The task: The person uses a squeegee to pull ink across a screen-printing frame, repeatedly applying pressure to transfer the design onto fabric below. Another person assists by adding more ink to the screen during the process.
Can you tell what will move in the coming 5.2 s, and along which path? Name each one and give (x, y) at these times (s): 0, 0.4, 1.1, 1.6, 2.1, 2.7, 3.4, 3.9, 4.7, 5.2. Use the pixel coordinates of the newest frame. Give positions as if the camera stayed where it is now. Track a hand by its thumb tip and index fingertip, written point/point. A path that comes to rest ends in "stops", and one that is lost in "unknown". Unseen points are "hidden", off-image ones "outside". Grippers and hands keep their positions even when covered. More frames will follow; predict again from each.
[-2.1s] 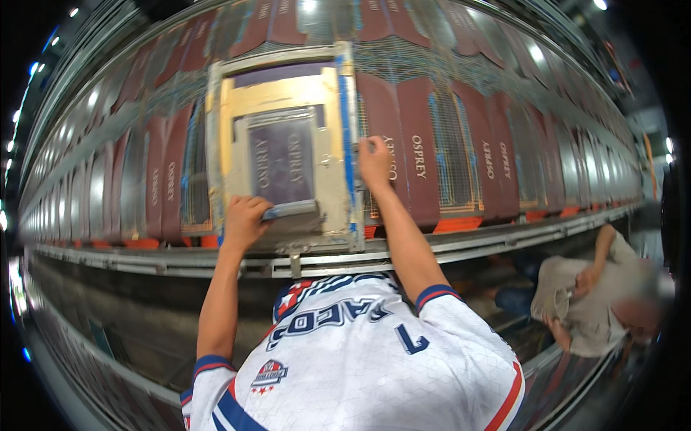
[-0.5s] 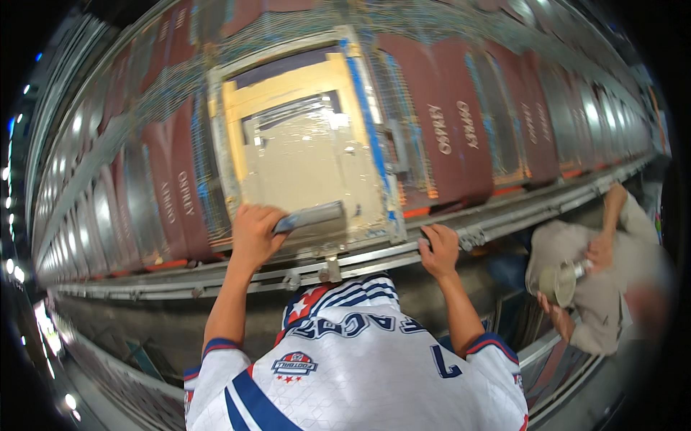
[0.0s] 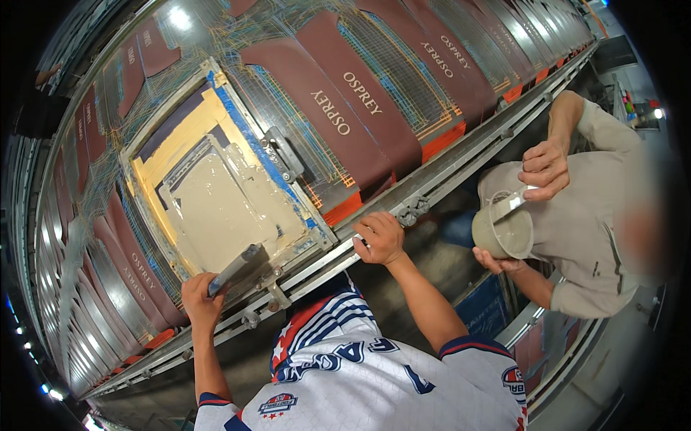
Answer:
grey squeegee: (235, 270) (238, 270) (256, 257) (253, 260) (241, 268) (232, 297) (235, 300) (235, 301) (224, 310) (232, 296)
cup of beige ink: (503, 230) (503, 230) (503, 230) (503, 230) (503, 230) (503, 230) (235, 162) (217, 186) (187, 218) (168, 224)
left hand: (225, 288)/(216, 278) (226, 287)/(219, 275) (245, 273)/(237, 264) (242, 272)/(234, 267) (234, 281)/(222, 276) (239, 305)/(229, 293) (210, 219)/(179, 212) (214, 215)/(183, 205) (195, 220)/(176, 217) (171, 242)/(150, 212)
right hand: (353, 238)/(357, 227) (357, 237)/(360, 229) (361, 216)/(361, 210) (374, 259)/(370, 253) (344, 294)/(341, 288) (251, 299)/(235, 292) (250, 298)/(234, 288) (242, 290)/(230, 281) (234, 298)/(226, 293) (235, 297)/(228, 293)

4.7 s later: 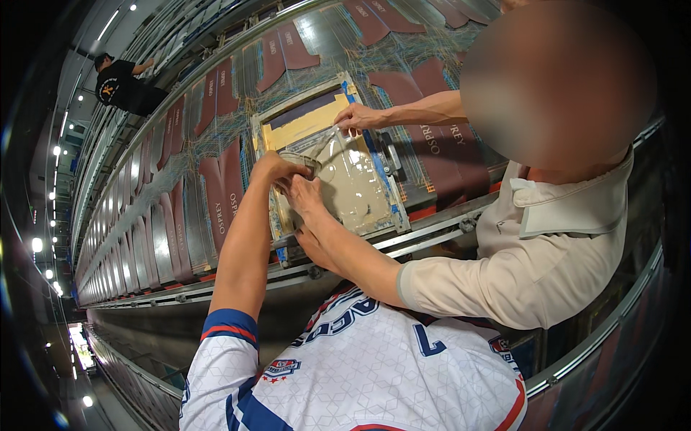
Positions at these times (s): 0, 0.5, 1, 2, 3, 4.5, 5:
grey squeegee: (296, 247) (307, 240) (308, 237) (311, 235) (317, 235) (330, 187) (322, 173)
cup of beige ink: (299, 170) (286, 166) (270, 167) (271, 137) (269, 159) (263, 237) (292, 210)
left hand: (306, 172)/(288, 170) (281, 181)/(274, 155) (273, 172)/(282, 154) (291, 154)/(268, 132) (290, 182)/(273, 150) (289, 246)/(255, 236) (320, 219)/(286, 204)
right hand: (309, 240)/(304, 235) (309, 241)/(305, 237) (318, 240)/(310, 235) (321, 243)/(313, 234) (332, 233)/(324, 225) (338, 183)/(336, 176) (334, 186)/(333, 168)

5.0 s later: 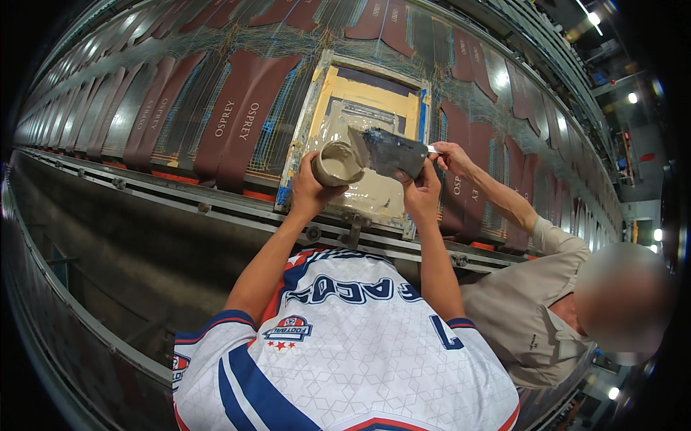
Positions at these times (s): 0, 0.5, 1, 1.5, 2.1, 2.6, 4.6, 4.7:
grey squeegee: (391, 153) (387, 180) (389, 182) (424, 183) (405, 198) (395, 209) (414, 171) (413, 172)
cup of beige ink: (338, 165) (339, 159) (307, 159) (294, 147) (294, 135) (297, 126) (363, 153) (362, 152)
left hand: (346, 189)/(319, 153) (350, 184)/(330, 152) (306, 192)/(294, 145) (287, 175)/(290, 130) (277, 159)/(289, 119) (282, 148)/(293, 110) (371, 178)/(344, 142) (370, 178)/(344, 141)
right hand: (395, 172)/(403, 156) (394, 190)/(402, 175) (409, 202)/(408, 182) (413, 195)/(430, 198) (399, 191)/(414, 203) (382, 201)/(389, 215) (416, 180)/(424, 164) (416, 179)/(423, 164)

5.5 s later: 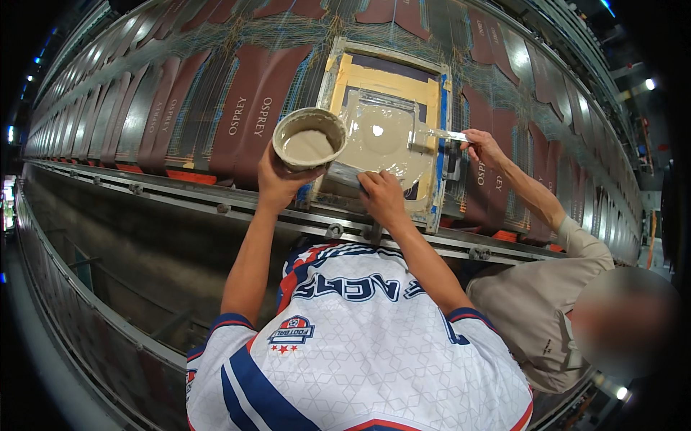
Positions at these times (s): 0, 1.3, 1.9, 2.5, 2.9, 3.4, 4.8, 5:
grey squeegee: (352, 179) (448, 152) (410, 141) (357, 150) (372, 141) (438, 125) (438, 146) (447, 151)
cup of beige ink: (309, 140) (387, 137) (329, 167) (303, 207) (302, 181) (360, 137) (363, 150) (359, 136)
left hand: (322, 173)/(298, 133) (395, 165)/(370, 126) (339, 199)/(309, 151) (326, 230)/(288, 203) (323, 205)/(287, 177) (368, 161)/(338, 124) (365, 176)/(347, 136) (369, 165)/(347, 128)
right hand: (364, 195)/(361, 180) (447, 166)/(456, 152) (432, 146)/(417, 135) (374, 149)/(358, 152) (394, 135)/(384, 130) (438, 142)/(442, 127) (434, 170)/(445, 153) (443, 173)/(453, 157)

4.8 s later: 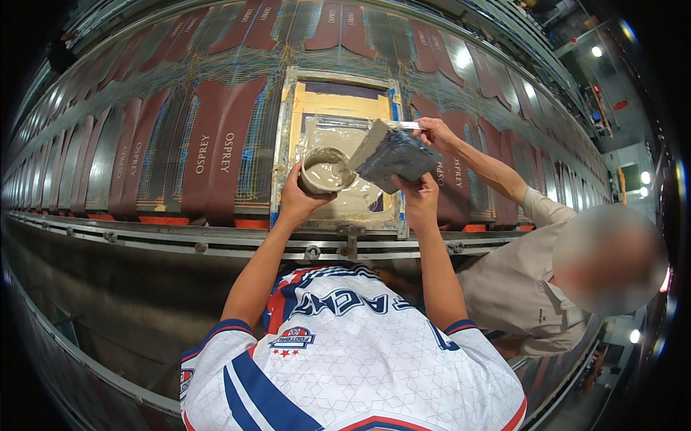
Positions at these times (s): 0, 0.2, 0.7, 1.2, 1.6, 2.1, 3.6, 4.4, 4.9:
grey squeegee: (394, 157) (403, 160) (379, 179) (389, 177) (421, 198) (407, 208) (331, 216) (333, 187) (345, 162)
cup of beige ink: (326, 172) (320, 159) (326, 175) (323, 164) (354, 138) (367, 132) (426, 165) (495, 305) (495, 305)
left hand: (331, 196)/(310, 161) (333, 185)/(309, 154) (333, 205)/(316, 171) (333, 189)/(316, 157) (355, 162)/(339, 129) (369, 155)/(352, 124) (395, 170)/(402, 135) (176, 46)/(194, 22) (347, 174)/(333, 159)
right hand: (394, 179)/(402, 162) (402, 180)/(410, 165) (380, 190)/(387, 175) (384, 198)/(395, 183) (410, 220)/(426, 206) (398, 229)/(412, 214) (350, 225)/(346, 207) (354, 194)/(351, 178) (364, 163)/(361, 142)

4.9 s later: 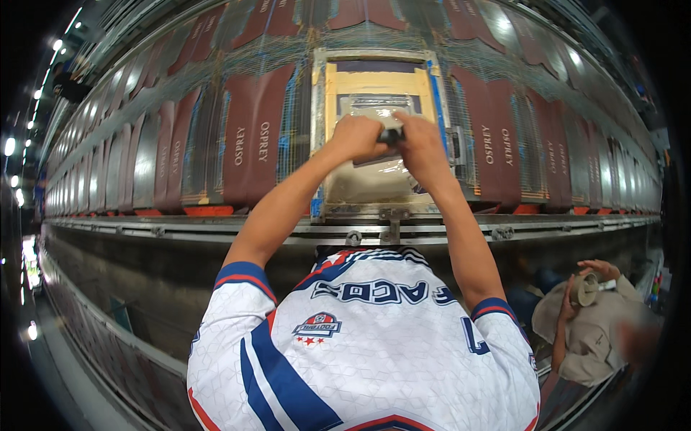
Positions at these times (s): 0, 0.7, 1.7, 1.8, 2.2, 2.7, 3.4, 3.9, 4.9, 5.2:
grey squeegee: (383, 143) (370, 99) (368, 145) (374, 151) (376, 153) (337, 150) (332, 153) (383, 139) (391, 177) (387, 159)
left hand: (388, 155)/(372, 139) (364, 93)/(368, 102) (360, 155)/(349, 151) (366, 162)/(354, 157) (367, 168)/(355, 162) (341, 158)/(330, 161) (342, 170)/(327, 174) (369, 147)/(365, 139) (374, 188)/(377, 173) (372, 166)/(371, 154)
right hand: (404, 144)/(397, 121) (332, 214)/(315, 177) (442, 220)/(437, 198) (438, 222)/(435, 199) (438, 223)/(431, 209) (459, 201)/(457, 203) (463, 126)/(470, 121) (452, 118)/(457, 114) (406, 183)/(409, 170) (405, 165)/(406, 152)

